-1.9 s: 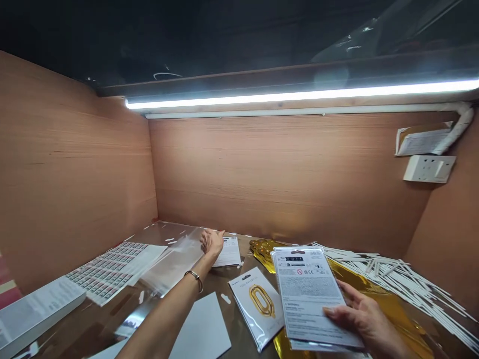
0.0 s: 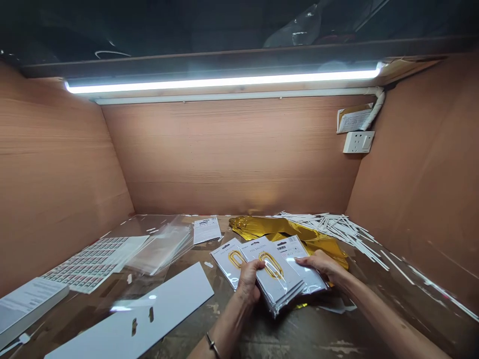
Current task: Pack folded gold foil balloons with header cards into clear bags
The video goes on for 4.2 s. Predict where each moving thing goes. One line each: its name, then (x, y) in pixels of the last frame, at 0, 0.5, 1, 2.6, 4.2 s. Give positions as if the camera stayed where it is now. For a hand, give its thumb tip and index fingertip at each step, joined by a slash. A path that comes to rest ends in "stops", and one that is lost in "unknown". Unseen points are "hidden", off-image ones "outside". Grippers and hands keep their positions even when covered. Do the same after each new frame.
stack of packaged balloons: (288, 271) (285, 245) (205, 288) (194, 282) (232, 327)
left hand: (266, 265)/(265, 255) (230, 262)/(236, 259) (201, 280)/(204, 263) (184, 272)/(192, 259) (213, 338)/(217, 301)
right hand: (295, 257)/(305, 264) (285, 241)/(286, 243) (221, 260)/(230, 263) (214, 276)/(211, 262) unknown

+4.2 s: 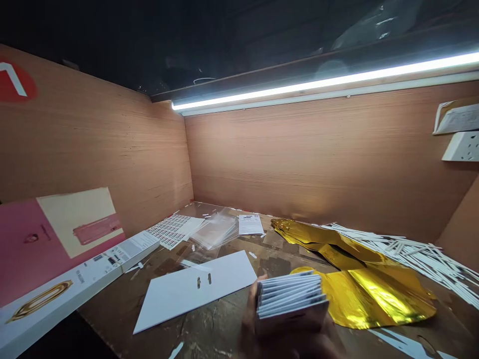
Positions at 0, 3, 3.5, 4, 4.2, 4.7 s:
stack of packaged balloons: (290, 303) hidden (321, 341) (318, 339) (323, 340) (443, 292)
large clear plastic bag: hidden (267, 295) outside outside outside (323, 257)
left hand: (269, 308)/(269, 283) (251, 286)/(257, 295) outside unknown

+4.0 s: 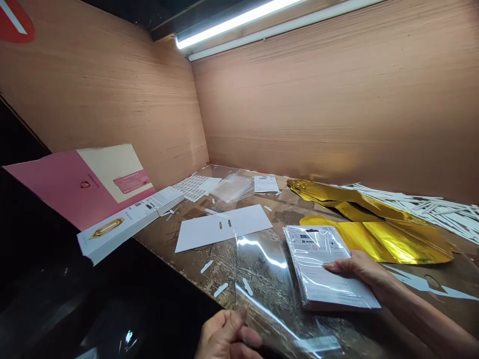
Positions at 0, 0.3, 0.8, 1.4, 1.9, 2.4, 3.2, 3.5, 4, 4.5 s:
stack of packaged balloons: (326, 266) (330, 267) outside (373, 262) (396, 267) (428, 274) (394, 299) (383, 294) (379, 292) (372, 296)
large clear plastic bag: (280, 292) (282, 293) (347, 199) (310, 238) (304, 237) (311, 238) (311, 222) (314, 222) (311, 221) (295, 216)
right hand: (326, 266)/(320, 259) (332, 267)/(324, 257) outside/(461, 226) (374, 262)/(373, 256) unknown

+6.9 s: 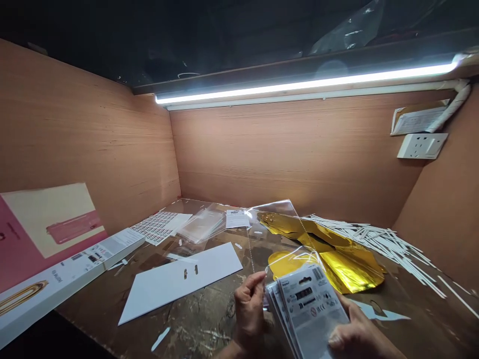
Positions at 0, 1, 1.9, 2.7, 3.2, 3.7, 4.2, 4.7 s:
stack of packaged balloons: (308, 313) (298, 295) (309, 297) (306, 297) (308, 295) (309, 296) (293, 282) (283, 272)
large clear plastic bag: (278, 241) (269, 217) (275, 221) (278, 220) (281, 213) (283, 212) (290, 211) (283, 236)
left hand: (263, 278)/(265, 275) (255, 274)/(257, 265) (266, 277)/(266, 274) (265, 264)/(269, 270) (265, 272)/(268, 268) (266, 271)/(271, 267) (266, 261)/(255, 256) (273, 278)/(254, 250)
right hand: (336, 347)/(299, 284) (322, 309)/(300, 265) (333, 312)/(307, 275) (331, 312)/(307, 274) (330, 307)/(310, 269) (329, 306)/(314, 275) (299, 288)/(302, 272) (289, 291)/(281, 271)

